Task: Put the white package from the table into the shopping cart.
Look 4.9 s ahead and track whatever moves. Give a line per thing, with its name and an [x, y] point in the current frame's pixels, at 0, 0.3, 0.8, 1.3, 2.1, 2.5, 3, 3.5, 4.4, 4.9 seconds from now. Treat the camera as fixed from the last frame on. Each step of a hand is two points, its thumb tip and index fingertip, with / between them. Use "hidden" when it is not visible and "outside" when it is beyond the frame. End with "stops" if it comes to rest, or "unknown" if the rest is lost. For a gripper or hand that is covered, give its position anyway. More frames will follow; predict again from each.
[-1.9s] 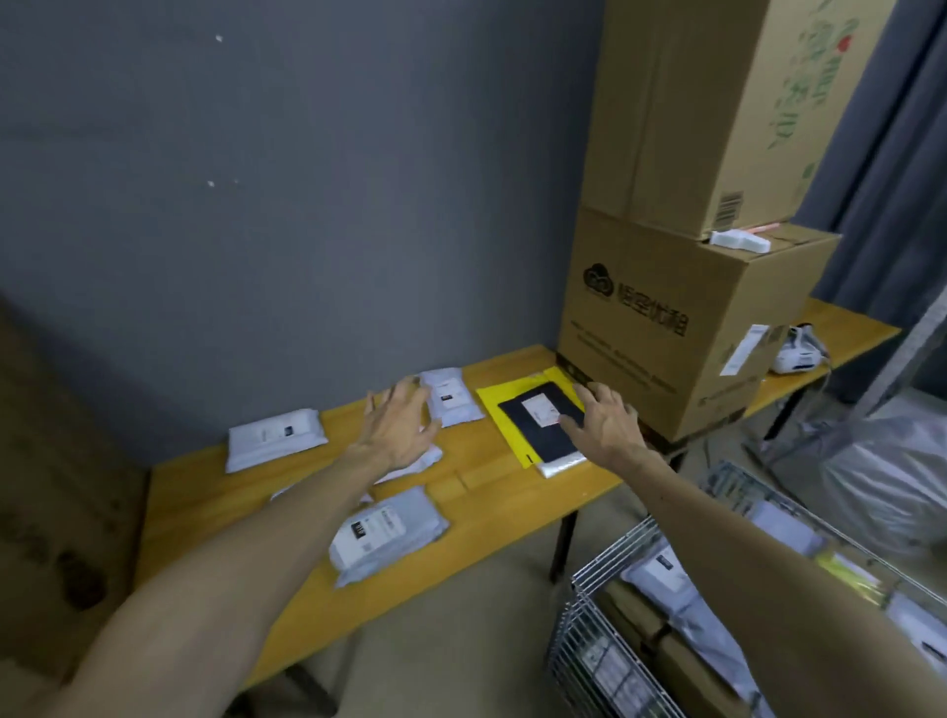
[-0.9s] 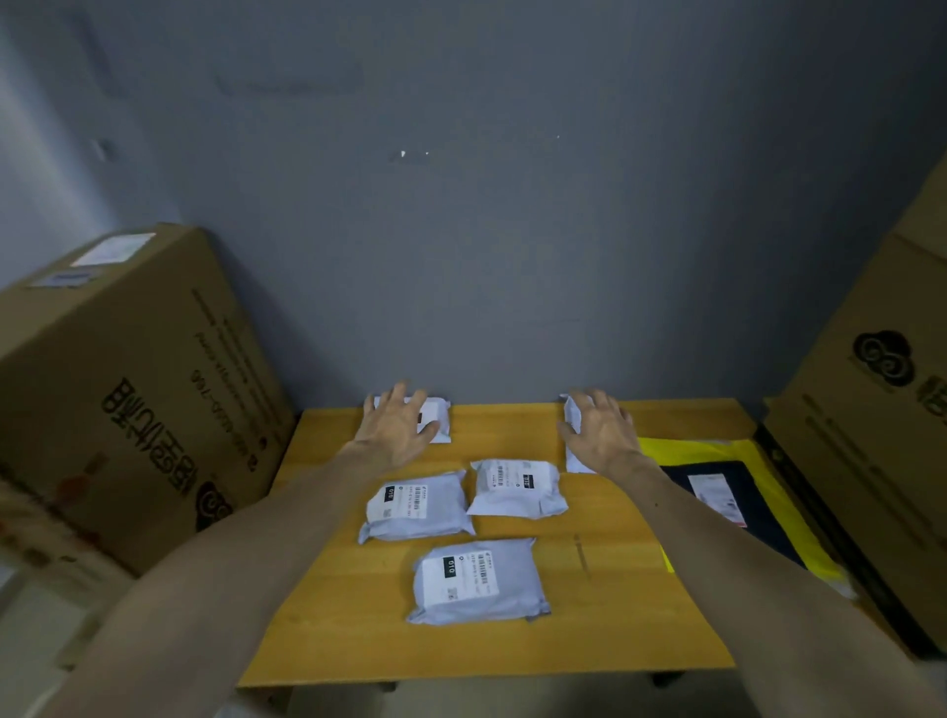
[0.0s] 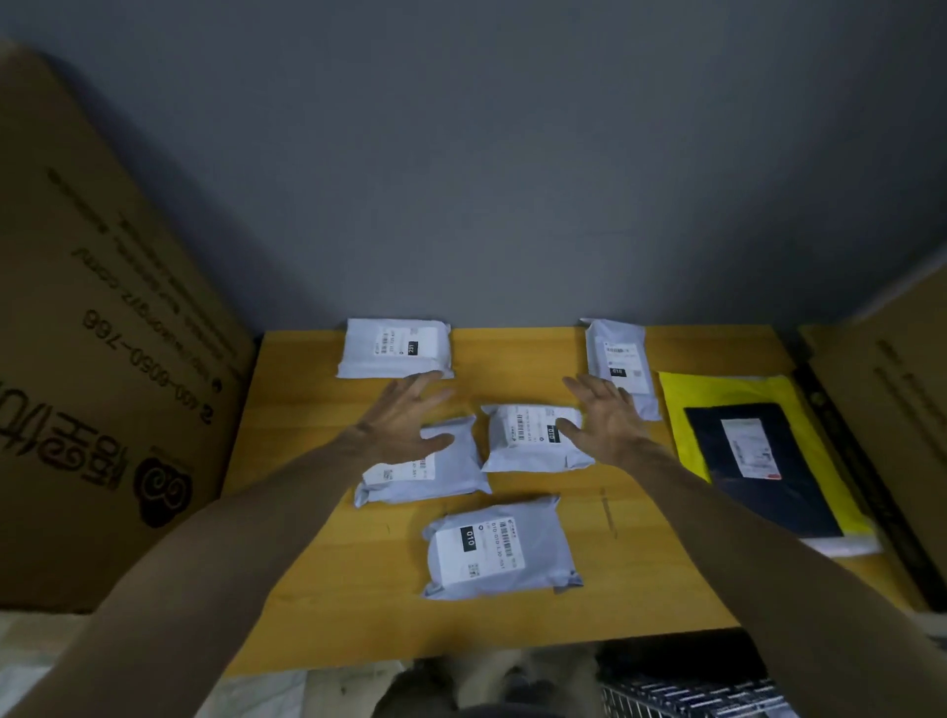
white plastic mailer package: [425, 463] [425, 463] [430, 451] [431, 443] [431, 445] [430, 419] [478, 337] [521, 267] [889, 460] outside
small white plastic mailer package: [536, 437] [536, 437] [523, 436] [541, 422] [540, 429] [549, 409] [595, 343] [681, 309] outside outside
left hand: [452, 436]/[451, 390] [439, 468]/[449, 430] [440, 480]/[450, 452] [454, 442]/[432, 404] [449, 471]/[449, 433] [459, 427]/[450, 398] [507, 341]/[492, 302] [562, 277]/[557, 231] outside outside
right hand: [559, 419]/[569, 375] [544, 445]/[544, 399] [529, 445]/[520, 406] [530, 417]/[560, 383] [530, 439]/[534, 401] [541, 410]/[546, 374] [588, 341]/[599, 307] [671, 305]/[696, 265] outside outside

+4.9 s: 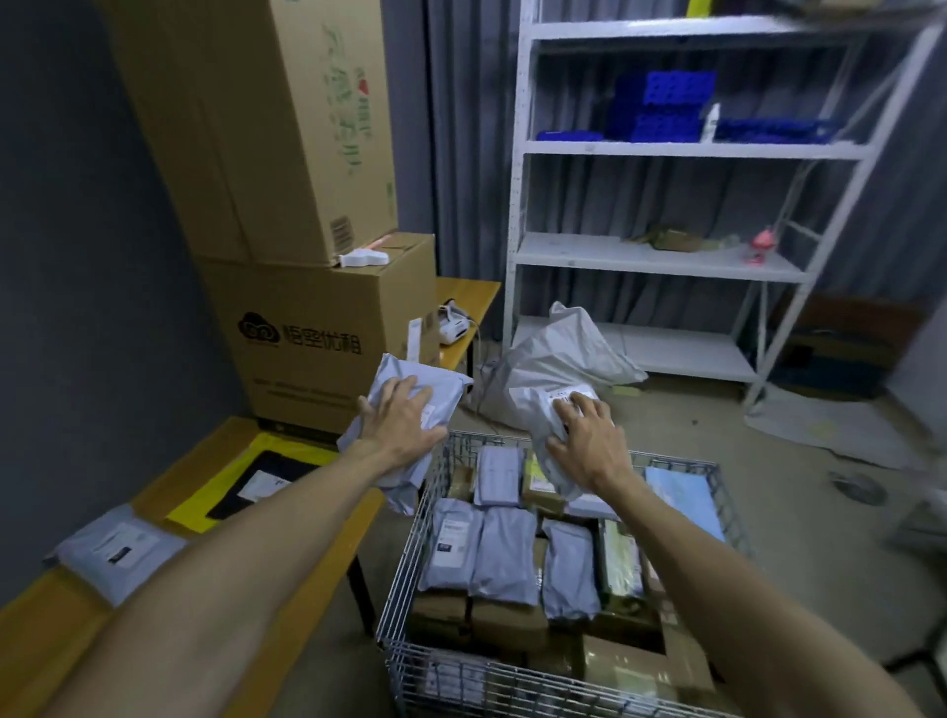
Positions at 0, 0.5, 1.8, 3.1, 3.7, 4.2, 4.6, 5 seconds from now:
white plastic mailer package: [404, 426] [536, 428] [657, 442] [641, 492] stops
small white plastic mailer package: [559, 432] [692, 465] [756, 464] [696, 509] stops
left hand: [442, 424]/[427, 385] [571, 435]/[560, 400] [691, 440]/[669, 421] [668, 486]/[647, 473] [665, 444]/[649, 432] [667, 407]/[643, 392] [642, 403]/[609, 385] [557, 419]/[518, 402]
right hand: [550, 434]/[558, 406] [679, 458]/[691, 434] [761, 449]/[765, 431] [691, 490]/[699, 478] [709, 448]/[713, 434] [715, 415]/[715, 399] [691, 394]/[685, 368] [616, 383]/[608, 351]

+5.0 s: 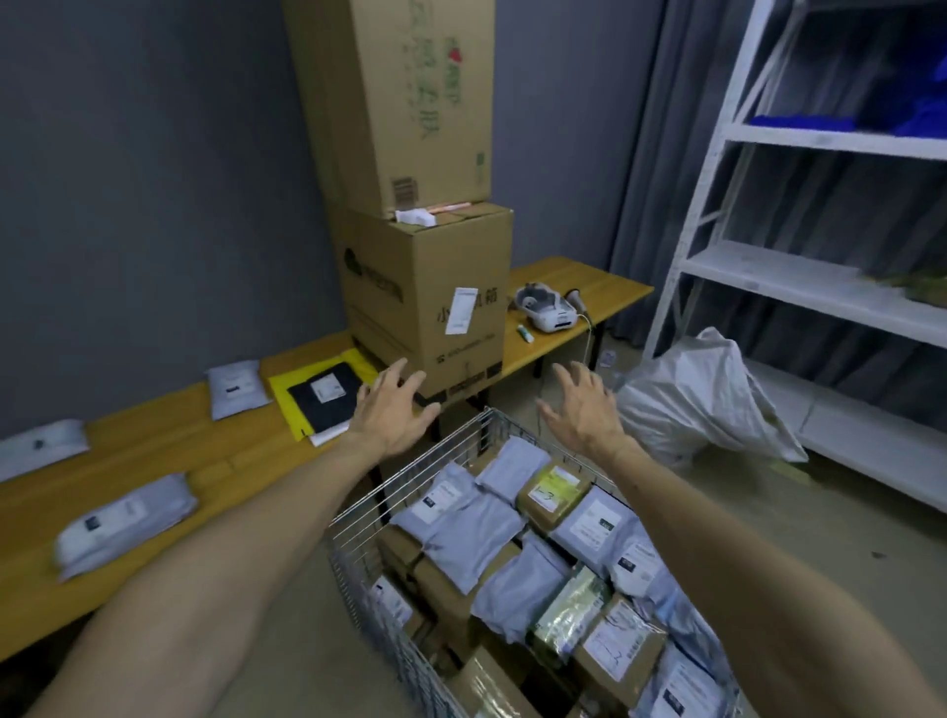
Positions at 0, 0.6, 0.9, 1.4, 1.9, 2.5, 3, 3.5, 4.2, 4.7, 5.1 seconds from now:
flat white mailer labeled 231: [40, 447] [40, 447] [40, 447] [40, 447] [40, 447] [40, 447] [40, 447] [40, 447] [24, 458] [81, 441] [74, 440]
long white mailer labeled 010: [237, 388] [237, 388] [237, 388] [237, 388] [237, 388] [237, 388] [237, 388] [237, 388] [233, 394] [229, 399] [209, 413]
left hand: [435, 401]/[420, 373] [150, 394]/[135, 366] [76, 404]/[56, 380] [46, 374]/[22, 364] [55, 375]/[35, 364] [27, 365]/[18, 360] [52, 370]/[45, 363] [52, 421]/[47, 414] [63, 447]/[46, 438] [100, 450]/[117, 422] [93, 448]/[106, 421]
right hand: [536, 397]/[557, 363] [272, 367]/[297, 331] [212, 362]/[233, 328] [175, 336]/[186, 309] [153, 335]/[165, 316] [117, 331]/[127, 314] [147, 340]/[161, 326] [188, 372]/[200, 360] [202, 409]/[214, 397] [198, 408]/[213, 389] [177, 422]/[194, 404]

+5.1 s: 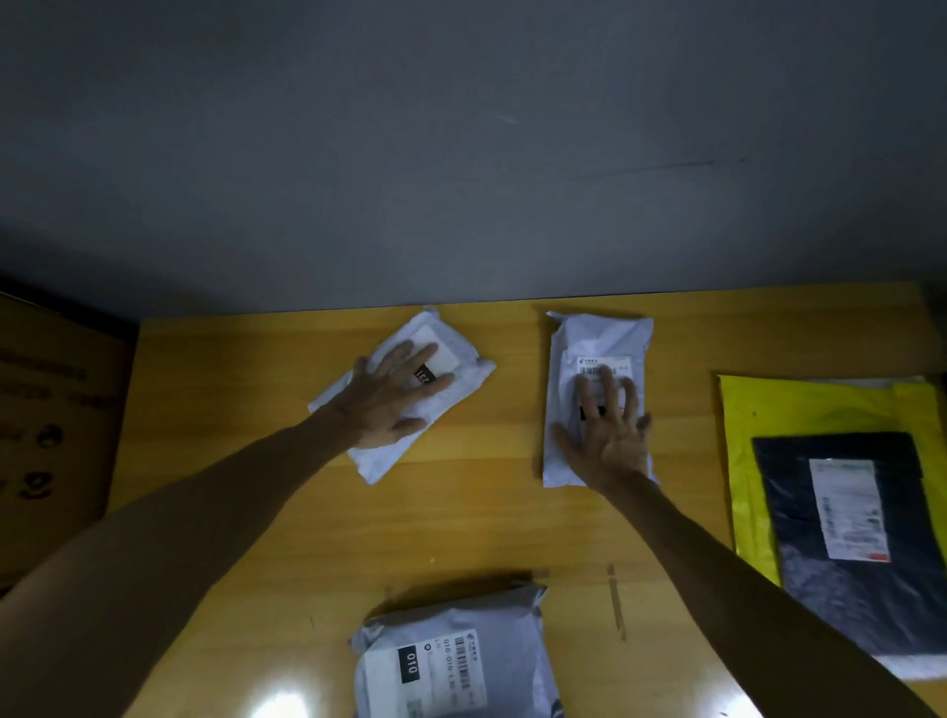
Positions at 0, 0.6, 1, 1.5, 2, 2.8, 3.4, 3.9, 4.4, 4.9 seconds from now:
flat white mailer labeled 231: [402, 392] [408, 417] [416, 432] [379, 458] [411, 523] outside hidden hidden outside outside
long white mailer labeled 010: [598, 400] [586, 415] [603, 433] [648, 478] [789, 714] outside hidden hidden hidden outside
left hand: [427, 422]/[453, 367] [441, 441]/[440, 378] [451, 439]/[444, 379] [428, 475]/[415, 399] [473, 580]/[477, 474] outside unknown
right hand: [555, 425]/[585, 379] [541, 460]/[566, 404] [563, 467]/[578, 428] [585, 513]/[622, 445] outside/[772, 681] unknown

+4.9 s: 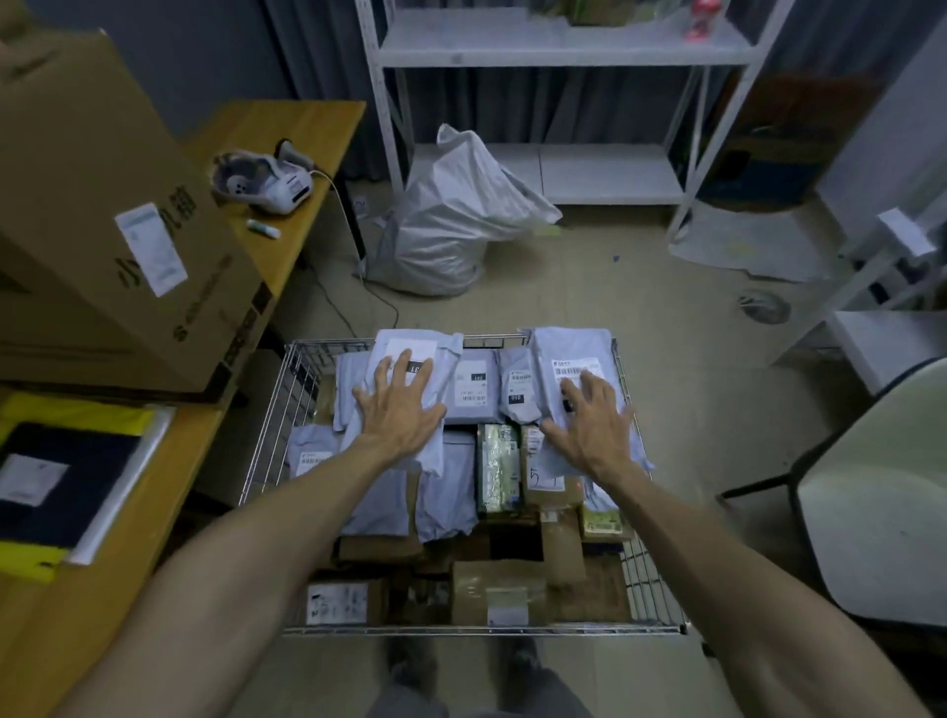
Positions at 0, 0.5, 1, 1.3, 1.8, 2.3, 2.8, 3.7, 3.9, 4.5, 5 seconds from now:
flat white mailer labeled 231: [401, 397] [441, 450] [482, 467] [492, 465] [492, 464] [492, 468] [492, 468] [492, 468] hidden hidden hidden
long white mailer labeled 010: [586, 400] [575, 441] [559, 460] [560, 462] [559, 465] [557, 470] [557, 470] hidden hidden hidden hidden
left hand: [441, 402]/[425, 358] [472, 447]/[457, 409] [507, 467]/[491, 433] [514, 472]/[505, 444] [507, 472]/[502, 440] [480, 447]/[473, 416] [351, 411]/[330, 377] outside outside outside outside
right hand: [538, 415]/[564, 385] [540, 451]/[562, 422] [531, 474]/[552, 447] [530, 475]/[551, 451] [542, 476]/[553, 453] [551, 459]/[556, 429] [465, 384]/[471, 347] [16, 497]/[33, 422] outside outside outside

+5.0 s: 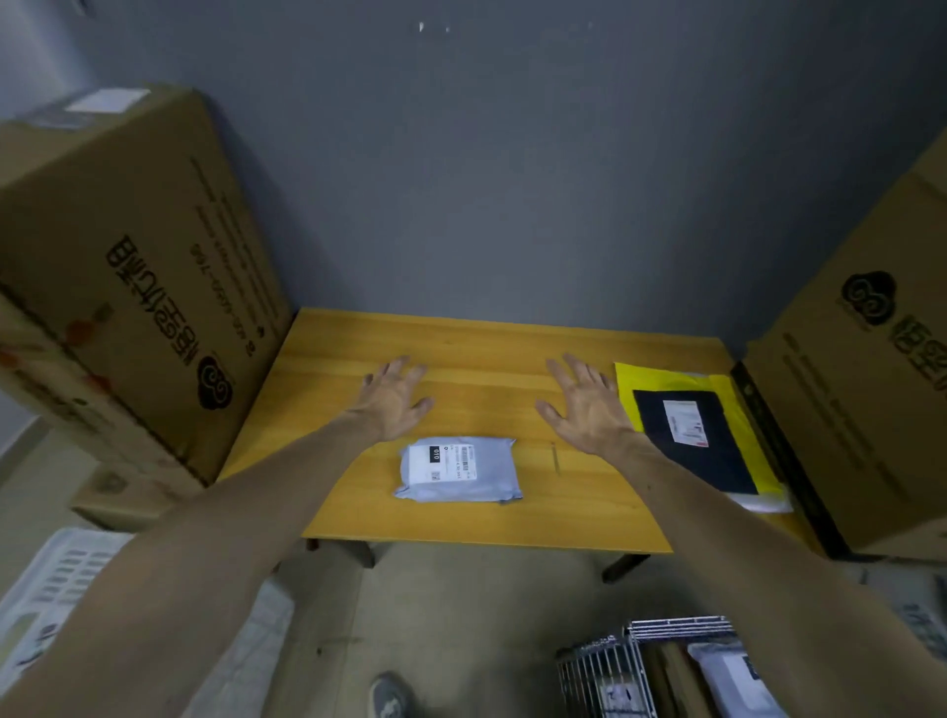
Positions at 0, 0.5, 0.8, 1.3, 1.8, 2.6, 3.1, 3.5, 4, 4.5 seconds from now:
plump white mailer labeled 010: [459, 469] [459, 469] [459, 469] [473, 466] [512, 458] [550, 387] [609, 262] [644, 209] [718, 283] outside
left hand: [431, 396]/[423, 366] [393, 404]/[385, 385] [390, 434]/[381, 419] [391, 449]/[379, 435] [412, 448]/[402, 432] [449, 386]/[437, 361] [487, 258]/[469, 232] [492, 202]/[485, 175] [551, 236]/[553, 211] [751, 357]/[767, 320]
right hand: [540, 399]/[554, 357] [475, 411]/[482, 374] [456, 471]/[442, 430] [463, 468]/[472, 434] [485, 474]/[495, 430] [524, 390]/[532, 359] [579, 262]/[591, 232] [606, 199]/[630, 166] [669, 264]/[699, 240] [920, 459]/outside

